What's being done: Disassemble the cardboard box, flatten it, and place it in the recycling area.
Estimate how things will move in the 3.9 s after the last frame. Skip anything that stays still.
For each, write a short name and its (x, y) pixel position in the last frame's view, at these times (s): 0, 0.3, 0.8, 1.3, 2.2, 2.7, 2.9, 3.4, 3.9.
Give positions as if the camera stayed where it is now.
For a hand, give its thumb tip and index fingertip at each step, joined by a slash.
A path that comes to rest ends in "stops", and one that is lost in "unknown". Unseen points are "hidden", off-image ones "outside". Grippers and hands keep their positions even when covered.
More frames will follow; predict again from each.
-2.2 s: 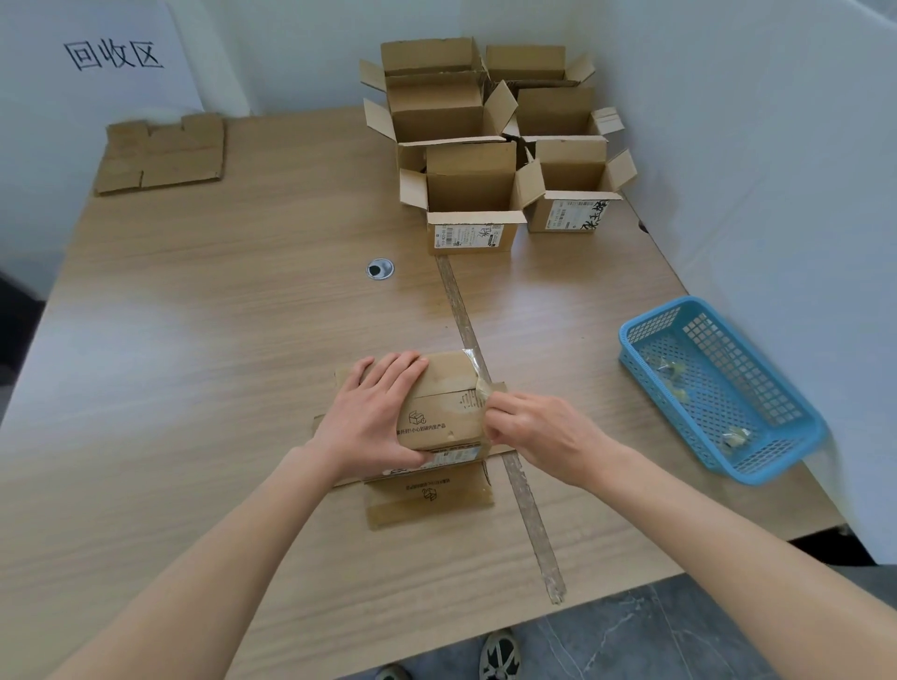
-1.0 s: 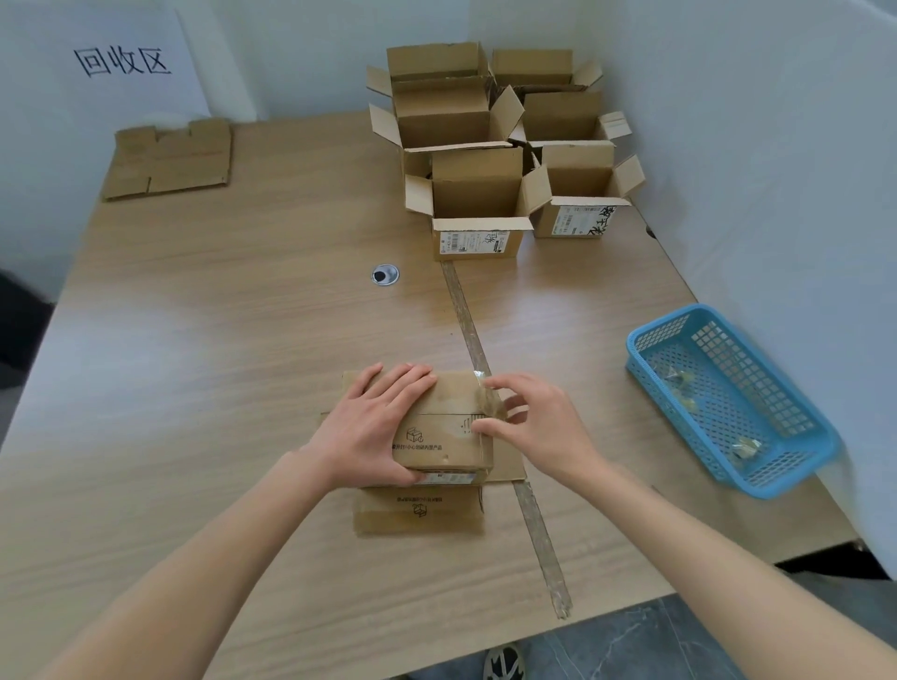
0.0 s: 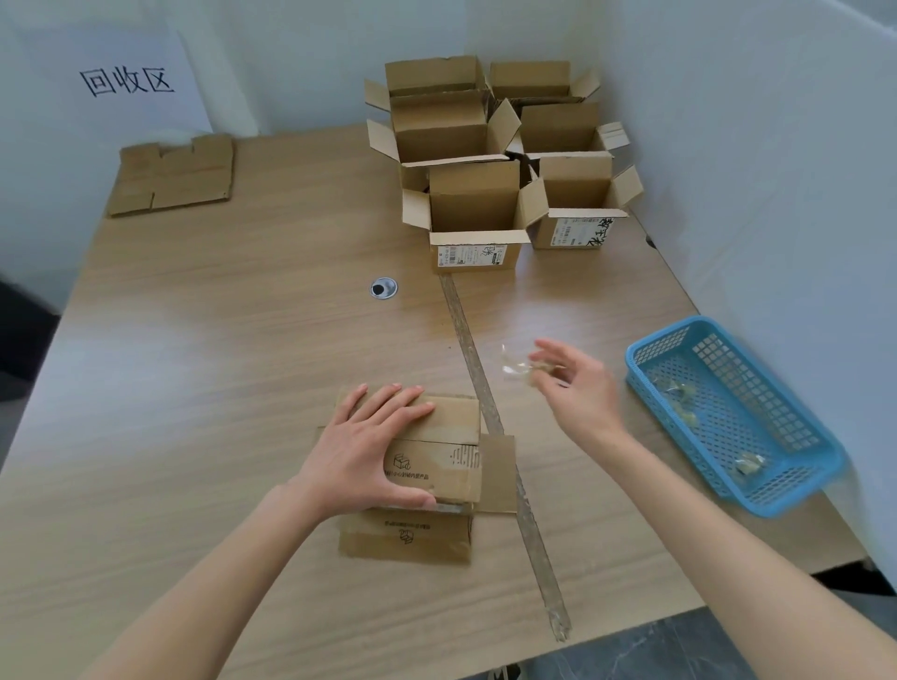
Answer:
brown cardboard box with black print: (415, 471) (421, 472) (437, 472) (431, 468) (421, 419) (438, 368) (441, 367) (440, 371) (459, 322)
strip of clear tape: (521, 366) (651, 384) (674, 394) (728, 437) stops
left hand: (438, 498)/(432, 399) (438, 497)/(432, 398) (452, 486)/(438, 394) (401, 421)/(395, 402) (396, 430)/(333, 322) (372, 392)/(361, 361) (358, 379)/(345, 374) (411, 337)/(370, 314) (389, 428)/(385, 418)
right hand: (531, 374)/(532, 342) (678, 391)/(662, 373) (688, 417)/(688, 389) (453, 490)/(459, 423) (453, 412)/(492, 307) (480, 371)/(467, 343) (472, 381)/(506, 345) (521, 376)/(509, 341) (555, 365)/(522, 336)

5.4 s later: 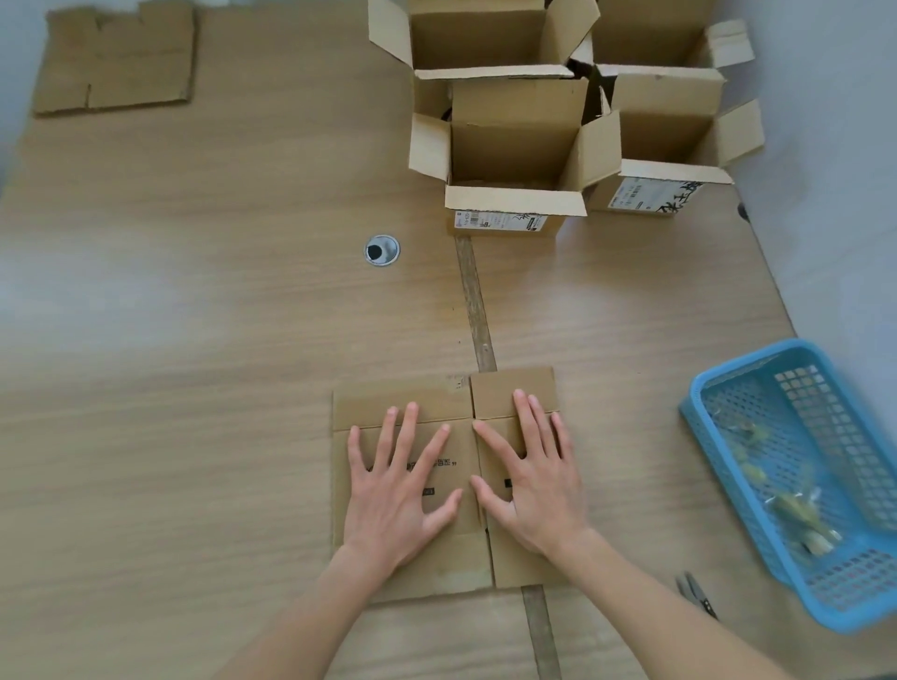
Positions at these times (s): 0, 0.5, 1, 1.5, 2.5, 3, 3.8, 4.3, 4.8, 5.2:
brown cardboard box with black print: (451, 484) (453, 483) (452, 492) (370, 434) hidden hidden outside (42, 26) (98, 59) (96, 63)
left hand: (455, 489)/(438, 422) (442, 482)/(417, 427) (418, 510)/(356, 453) (335, 468)/(212, 383) unknown
right hand: (477, 473)/(482, 418) (481, 472)/(490, 415) (494, 501)/(521, 447) (427, 445)/(464, 370) unknown

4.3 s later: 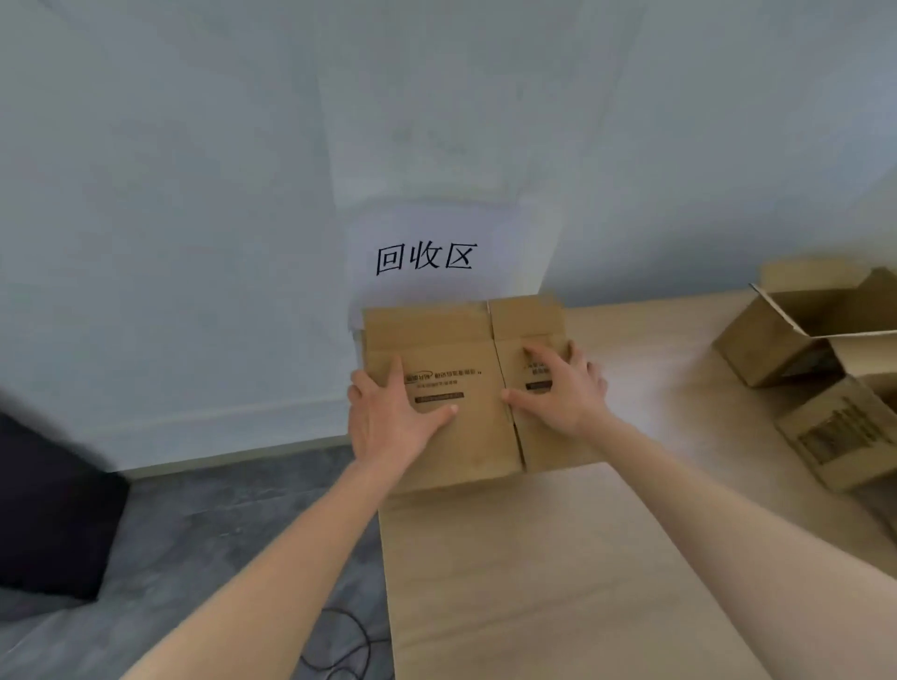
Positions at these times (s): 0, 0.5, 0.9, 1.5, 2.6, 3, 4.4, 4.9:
brown cardboard box with black print: (474, 393) (447, 387) (456, 397) (459, 417) (474, 417) stops
left hand: (460, 405)/(394, 359) (450, 390)/(394, 355) (462, 413)/(407, 368) (467, 436)/(411, 388) outside/(721, 648) unknown
right hand: (501, 392)/(527, 347) (477, 378)/(492, 349) (482, 394)/(500, 361) (488, 412)/(505, 377) outside unknown

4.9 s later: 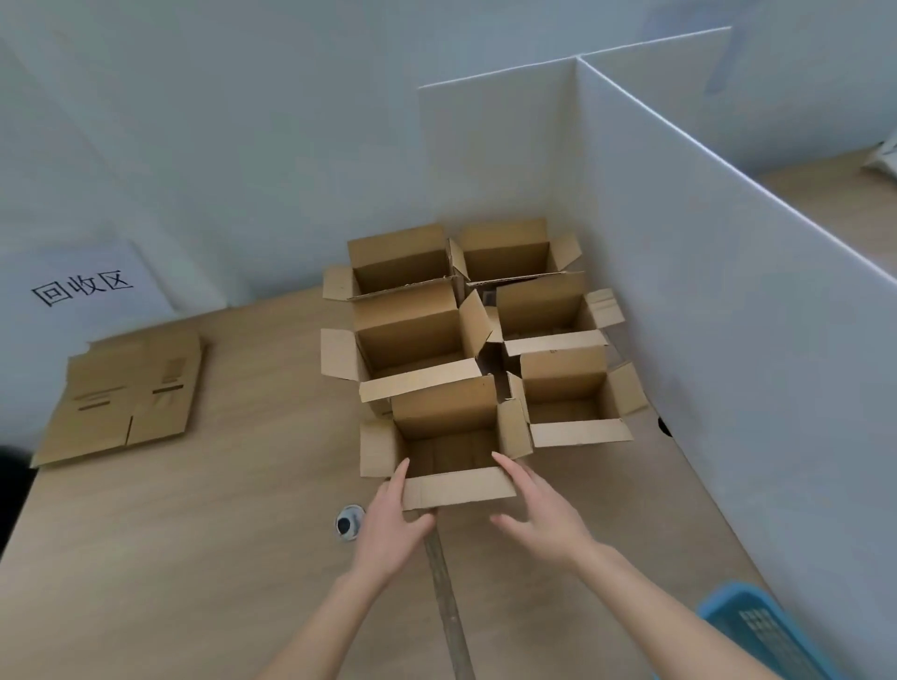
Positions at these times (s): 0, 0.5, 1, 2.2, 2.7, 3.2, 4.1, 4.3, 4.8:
small cardboard box with white shipping label: (448, 446) (429, 540) outside outside outside outside outside stops
left hand: (434, 515)/(405, 459) (408, 606)/(347, 526) outside outside outside outside outside stops
right hand: (489, 515)/(494, 450) (467, 607)/(518, 501) outside outside outside outside outside outside outside

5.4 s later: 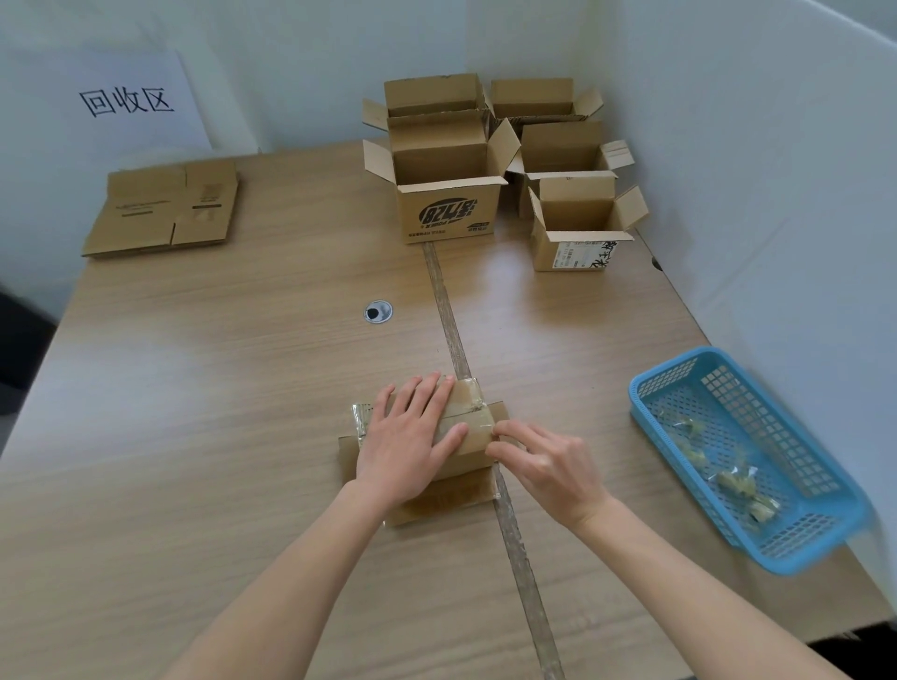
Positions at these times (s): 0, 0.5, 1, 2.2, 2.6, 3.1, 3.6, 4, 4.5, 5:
right hand: (507, 449)/(497, 454) (511, 444)/(504, 457) (482, 461)/(503, 442) (492, 451)/(496, 447) (493, 439)/(500, 450) (504, 446)/(512, 445) (503, 442)/(500, 451) (500, 445)/(501, 450) stops

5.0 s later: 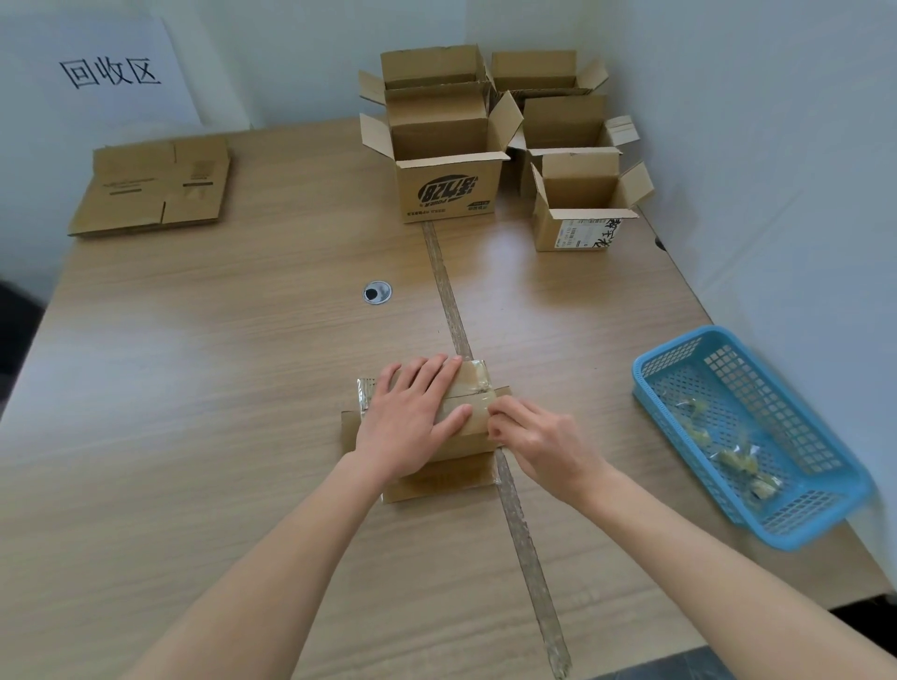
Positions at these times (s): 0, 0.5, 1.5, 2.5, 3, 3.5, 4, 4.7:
small cardboard box with white shipping label: (430, 428) (430, 427) (431, 434) (428, 444) stops
left hand: (464, 403)/(452, 356) (464, 403)/(452, 356) (459, 415)/(457, 366) (460, 438)/(465, 384) (457, 440)/(464, 385) (455, 441)/(464, 385) (457, 440)/(465, 386) (458, 426)/(460, 377)
right hand: (502, 427)/(503, 435) (495, 444)/(505, 425) (497, 398)/(494, 395) (511, 395)/(508, 381) (488, 407)/(485, 396) (516, 381)/(524, 368) (487, 396)/(481, 402) (502, 397)/(511, 398)

